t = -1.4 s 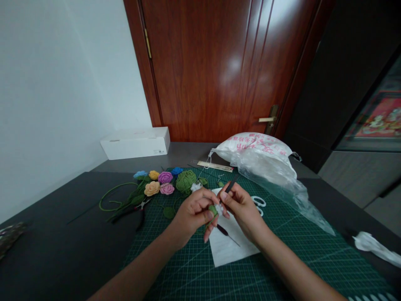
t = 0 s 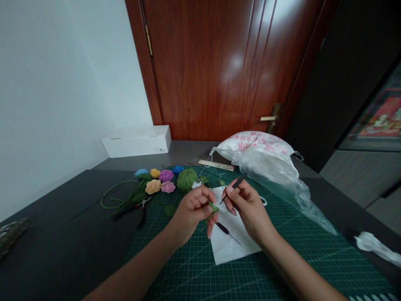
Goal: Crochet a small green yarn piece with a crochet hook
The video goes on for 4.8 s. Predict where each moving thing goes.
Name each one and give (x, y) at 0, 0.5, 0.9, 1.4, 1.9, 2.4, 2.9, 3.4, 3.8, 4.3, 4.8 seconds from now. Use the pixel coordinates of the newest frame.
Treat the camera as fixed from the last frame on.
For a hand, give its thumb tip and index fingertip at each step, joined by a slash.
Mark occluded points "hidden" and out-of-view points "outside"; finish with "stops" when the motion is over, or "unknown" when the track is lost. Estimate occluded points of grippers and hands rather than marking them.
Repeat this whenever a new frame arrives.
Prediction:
black tweezers: (232, 188) (232, 194) (228, 189) (237, 186) (236, 187) (232, 192) (237, 186) (236, 188) (237, 189) (232, 192) (243, 182)
left hand: (217, 207)/(214, 204) (217, 208)/(210, 206) (218, 204)/(211, 205) (214, 197)/(207, 204) (214, 200)/(208, 206) (216, 208)/(212, 208) (214, 198)/(208, 205) (213, 197)/(208, 205) (213, 199)/(210, 207) (217, 212)/(212, 210) (215, 199)/(209, 206)
right hand: (226, 186)/(230, 193) (219, 198)/(220, 204) (222, 189)/(223, 196) (233, 183)/(232, 189) (228, 186)/(228, 193) (221, 194)/(223, 199) (230, 185)/(229, 190) (227, 190)/(230, 191) (227, 189)/(230, 193) (220, 198)/(224, 201) (236, 181)/(237, 185)

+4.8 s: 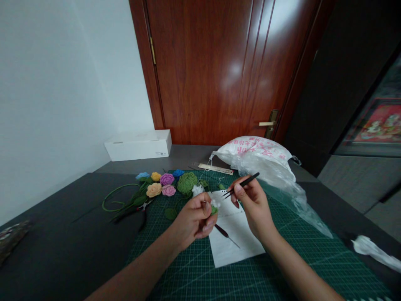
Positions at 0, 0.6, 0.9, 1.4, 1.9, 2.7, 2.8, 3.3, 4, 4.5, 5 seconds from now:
black tweezers: (241, 185) (234, 190) (229, 193) (238, 186) (238, 191) (231, 196) (230, 195) (237, 187) (237, 190) (230, 193) (231, 192)
left hand: (214, 201)/(209, 208) (217, 207)/(213, 209) (219, 215)/(213, 211) (217, 206)/(209, 204) (221, 212)/(208, 204) (221, 215)/(208, 208) (222, 213)/(210, 206) (212, 196)/(207, 204) (216, 204)/(209, 204) (216, 203)/(208, 206) (215, 198)/(215, 208)
right hand: (235, 183)/(236, 187) (226, 190)/(230, 194) (221, 195)/(226, 199) (230, 186)/(230, 191) (226, 193)/(227, 196) (220, 198)/(222, 203) (220, 196)/(222, 202) (231, 187)/(231, 191) (227, 189)/(230, 195) (222, 194)/(225, 199) (222, 195)/(223, 199)

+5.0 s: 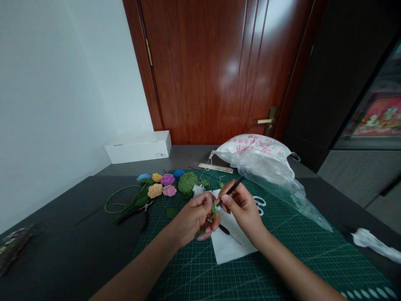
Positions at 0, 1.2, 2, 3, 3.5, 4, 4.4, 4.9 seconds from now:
small green crochet piece with white stuffing: (214, 210) (213, 204) (216, 212) (218, 213) (218, 217) (212, 207) (212, 204) (214, 207)
left hand: (215, 197)/(216, 207) (215, 201)/(215, 204) (219, 209)/(213, 210) (221, 213)/(215, 211) (222, 214)/(225, 217) (214, 201)/(210, 206) (213, 203)/(207, 204) (216, 204)/(211, 204)

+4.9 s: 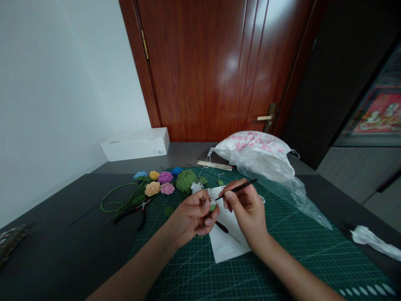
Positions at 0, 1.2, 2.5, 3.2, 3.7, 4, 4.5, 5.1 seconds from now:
small green crochet piece with white stuffing: (212, 207) (213, 206) (211, 206) (212, 204) (214, 208) (214, 215) (211, 204) (212, 206)
black tweezers: (236, 190) (237, 194) (231, 188) (237, 190) (234, 190) (227, 192) (239, 184) (234, 191)
left hand: (214, 203)/(210, 203) (217, 206)/(208, 203) (212, 197)/(215, 208) (215, 195)/(213, 209) (216, 197)/(218, 212) (218, 202)/(217, 217) (213, 194)/(215, 206) (214, 195)/(215, 209)
right hand: (225, 191)/(226, 194) (227, 195)/(226, 200) (222, 189)/(224, 194) (227, 191)/(227, 194) (224, 190)/(226, 195) (216, 197)/(221, 202) (231, 183)/(231, 187) (224, 191)/(224, 197)

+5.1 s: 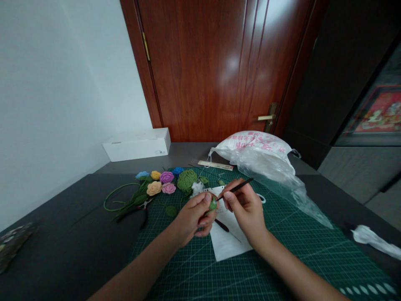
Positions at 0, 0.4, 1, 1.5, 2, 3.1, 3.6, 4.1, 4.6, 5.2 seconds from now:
black tweezers: (234, 190) (231, 199) (248, 182) (237, 189) (239, 190) (239, 191) (239, 191) (233, 198) (239, 196) (236, 192)
right hand: (224, 190)/(224, 196) (220, 199)/(218, 206) (238, 184)/(236, 187) (227, 189)/(226, 193) (228, 190)/(228, 195) (229, 192)/(229, 196) (228, 193)/(227, 197) (223, 199)/(219, 206) (228, 197)/(224, 199) (226, 192)/(226, 197)

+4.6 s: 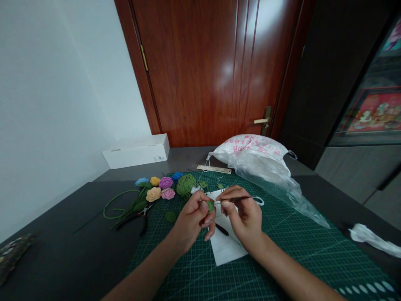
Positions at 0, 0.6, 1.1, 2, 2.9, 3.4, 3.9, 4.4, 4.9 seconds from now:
small green crochet piece with white stuffing: (211, 205) (210, 206) (212, 214) (211, 207) stops
black tweezers: (235, 199) (232, 195) (226, 201) (232, 193) stops
left hand: (208, 200)/(209, 206) (207, 201)/(209, 206) (212, 207)/(211, 215) (207, 199)/(215, 210) (207, 198)/(212, 210) (209, 201)/(211, 208) stops
right hand: (224, 200)/(221, 202) (223, 196)/(223, 200) (214, 204)/(214, 212) (222, 195)/(222, 198) (227, 194)/(225, 196) (225, 194)/(225, 197) stops

